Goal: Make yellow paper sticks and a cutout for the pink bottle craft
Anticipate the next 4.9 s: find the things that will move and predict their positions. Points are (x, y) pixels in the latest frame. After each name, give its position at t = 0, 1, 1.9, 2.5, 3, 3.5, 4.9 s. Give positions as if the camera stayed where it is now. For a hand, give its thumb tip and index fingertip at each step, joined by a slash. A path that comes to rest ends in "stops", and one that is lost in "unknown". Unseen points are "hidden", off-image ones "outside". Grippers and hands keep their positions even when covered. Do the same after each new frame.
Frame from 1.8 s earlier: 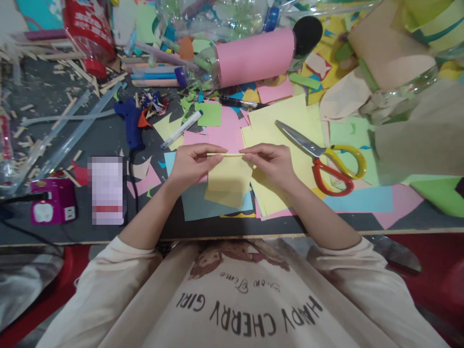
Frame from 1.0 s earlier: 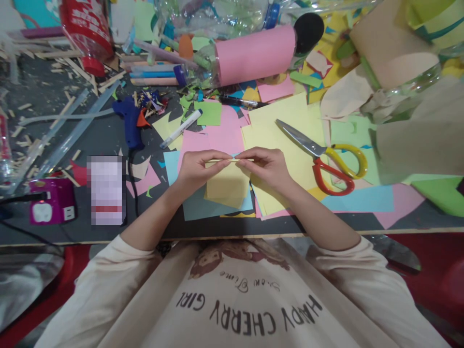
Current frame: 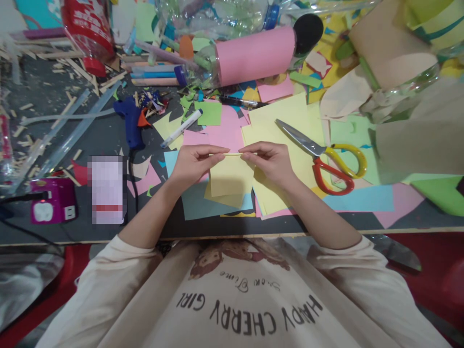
left hand: (227, 156)/(228, 151) (233, 160)/(232, 152) (231, 160)/(231, 163) (227, 154)/(227, 155) (223, 151)/(225, 150) (227, 154)/(228, 154) (231, 159)/(234, 159)

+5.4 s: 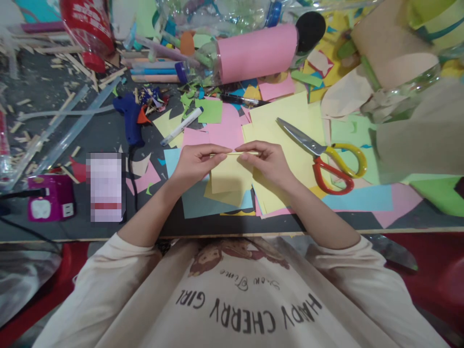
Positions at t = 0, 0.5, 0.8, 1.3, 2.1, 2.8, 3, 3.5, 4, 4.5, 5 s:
left hand: (230, 155)/(232, 153) (231, 156)/(232, 153) (229, 155)/(231, 153) (230, 157)/(231, 157) (229, 157)/(230, 161) (231, 158)/(232, 159) (231, 158)/(232, 158) (231, 158)/(232, 158) (230, 159)/(233, 159) (233, 161)/(234, 157) (235, 159)/(235, 163)
right hand: (236, 157)/(234, 153) (235, 158)/(235, 158) (236, 156)/(236, 159) (236, 155)/(236, 162) (235, 158)/(238, 169) (234, 158)/(235, 165) (233, 158)/(234, 165) (234, 160)/(234, 161) (234, 160)/(234, 165) (234, 159)/(236, 169) (232, 161)/(235, 169)

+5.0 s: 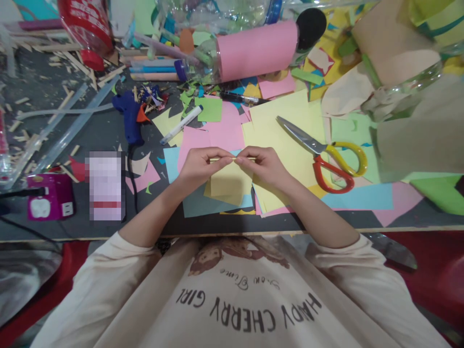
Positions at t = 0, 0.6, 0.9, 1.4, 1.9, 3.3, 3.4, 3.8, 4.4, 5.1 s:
left hand: (235, 158)/(234, 162) (235, 158)/(235, 159) (235, 157)/(233, 158) (233, 156)/(233, 160) (233, 156)/(233, 161) (230, 156)/(234, 158) (230, 158)/(234, 157) (232, 162)/(232, 156) (233, 161)/(231, 160) (234, 157)/(221, 172)
right hand: (232, 160)/(235, 167) (232, 161)/(236, 165) (236, 156)/(239, 168) (234, 158)/(237, 167) (233, 159)/(237, 166) (234, 160)/(244, 170) (234, 160)/(243, 170) (232, 163)/(238, 167) (235, 159)/(249, 171) (235, 162)/(244, 173)

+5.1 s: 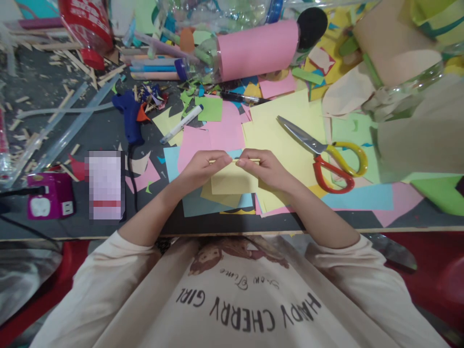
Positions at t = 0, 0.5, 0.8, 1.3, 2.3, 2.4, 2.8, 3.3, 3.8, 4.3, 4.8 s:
small yellow paper rolled into a stick: (235, 176) (236, 172) (236, 173) (234, 170) (233, 165) (233, 164) (233, 162) (247, 159) (246, 156) (243, 160) (241, 157)
left hand: (234, 157)/(221, 171) (235, 160)/(228, 166) (236, 161)/(230, 164) (235, 157)/(232, 161) (233, 155)/(234, 156) (234, 156)/(234, 156) (233, 155)/(234, 153) (236, 171)/(244, 147) (243, 193)/(244, 134) (243, 191)/(240, 133) (241, 184)/(239, 132)
right hand: (235, 161)/(244, 172) (234, 160)/(242, 167) (235, 156)/(243, 167) (233, 158)/(240, 163) (235, 156)/(238, 162) (235, 157)/(239, 161) (236, 154)/(241, 159) (239, 154)/(244, 158) (238, 155)/(234, 157) (235, 157)/(237, 164) (228, 169)/(234, 166)

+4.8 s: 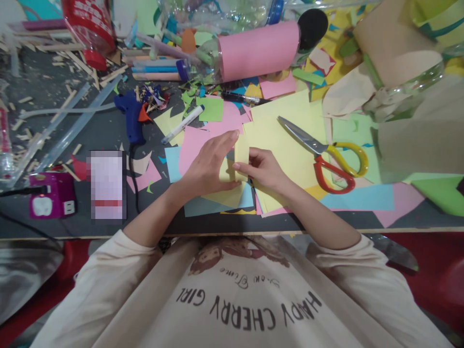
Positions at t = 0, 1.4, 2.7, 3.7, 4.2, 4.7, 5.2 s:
small yellow paper rolled into a stick: (241, 157) (240, 159) (240, 163) (239, 153) (241, 151) (250, 151) (254, 150)
left hand: (241, 184)/(240, 132) (241, 184)/(247, 140) (236, 166)/(236, 167) (236, 162)/(233, 161) (239, 164)/(235, 161) (172, 108)/(154, 102) (145, 125)/(128, 112)
right hand: (228, 169)/(235, 166) (232, 163)/(241, 171) (236, 163)/(246, 173) (234, 157)/(241, 161) (235, 160)/(242, 162) (245, 149)/(252, 151) (249, 144)/(258, 148)

